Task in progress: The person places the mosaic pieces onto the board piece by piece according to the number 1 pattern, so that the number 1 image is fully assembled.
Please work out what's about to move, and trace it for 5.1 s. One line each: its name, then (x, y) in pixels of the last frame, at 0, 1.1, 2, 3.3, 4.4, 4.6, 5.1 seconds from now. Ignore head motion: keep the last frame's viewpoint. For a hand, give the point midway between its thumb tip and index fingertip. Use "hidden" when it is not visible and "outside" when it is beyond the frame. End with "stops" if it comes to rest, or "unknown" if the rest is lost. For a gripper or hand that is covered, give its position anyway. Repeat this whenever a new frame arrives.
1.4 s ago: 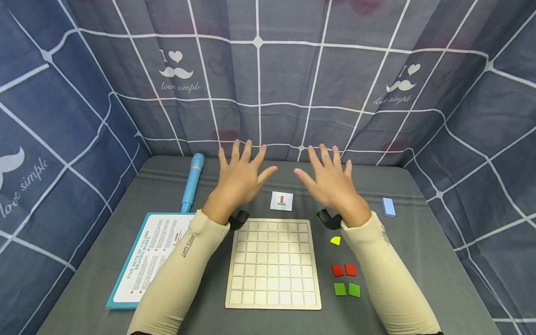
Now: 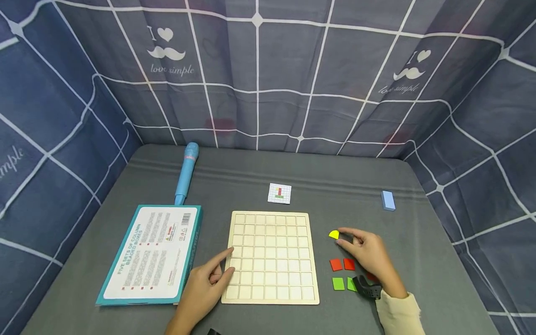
yellow quarter-circle mosaic piece: (334, 234) (335, 235) (342, 229) (269, 226) (261, 231) stops
right hand: (337, 238) (337, 238) (343, 232) (268, 226) (260, 231) stops

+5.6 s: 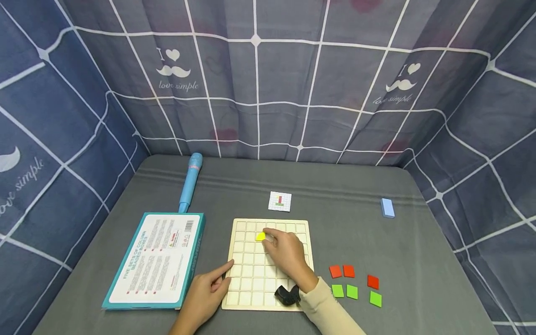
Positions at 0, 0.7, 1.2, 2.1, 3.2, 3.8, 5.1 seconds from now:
red square mosaic piece: (336, 272) (336, 272) (336, 272) (336, 272) (335, 272) (325, 257) (276, 234)
right hand: (261, 238) (261, 237) (290, 245) (339, 276) (334, 275) (326, 263) (276, 238)

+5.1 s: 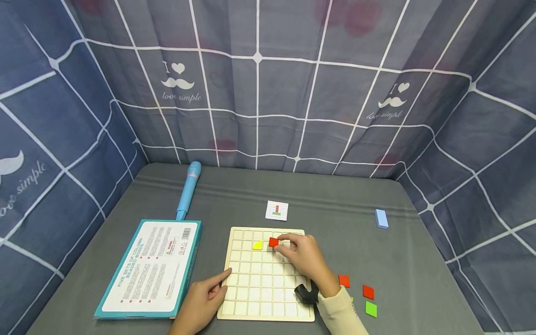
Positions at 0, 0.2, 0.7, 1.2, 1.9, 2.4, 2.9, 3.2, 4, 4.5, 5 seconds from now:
right hand: (273, 246) (269, 247) (268, 247) (268, 247) (267, 247) (268, 246) (271, 246) (295, 250) (346, 277) (346, 285) (345, 284)

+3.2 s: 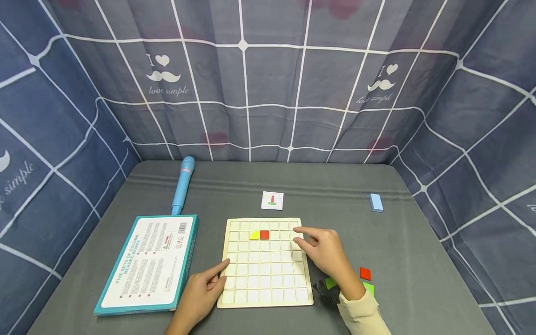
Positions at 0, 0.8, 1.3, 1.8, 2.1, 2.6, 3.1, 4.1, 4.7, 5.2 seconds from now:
red square mosaic piece: (341, 265) (341, 265) (341, 265) (341, 264) (340, 264) (338, 262) (326, 257) (297, 245) (280, 246) (267, 242)
right hand: (291, 238) (342, 262) (343, 269) (342, 269) (341, 268) (339, 267) (327, 263) (296, 250) (279, 250) (265, 246)

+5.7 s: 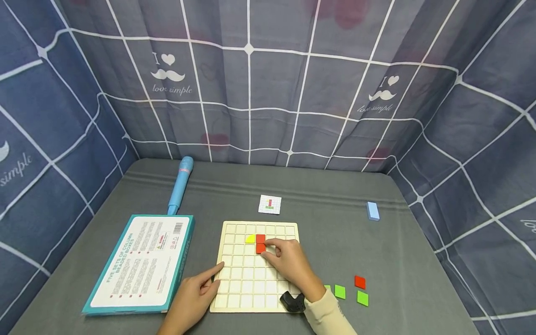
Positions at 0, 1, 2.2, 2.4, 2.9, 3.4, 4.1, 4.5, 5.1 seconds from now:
right hand: (259, 252) (259, 253) (307, 265) (326, 267) (352, 280) (356, 283) (359, 287) stops

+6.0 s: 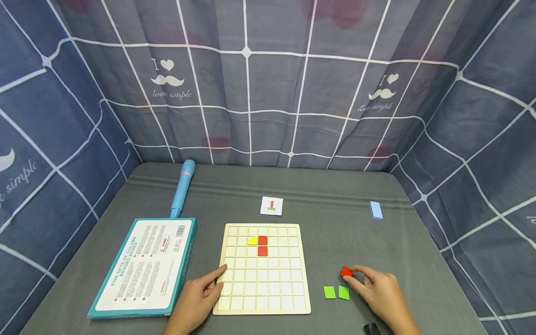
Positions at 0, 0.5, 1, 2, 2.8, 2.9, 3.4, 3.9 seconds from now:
red square mosaic piece: (347, 273) (320, 267) (293, 264) (265, 264) stops
right hand: (347, 280) (319, 273) (292, 271) (262, 269) (260, 266) (261, 265) (262, 265) (283, 271)

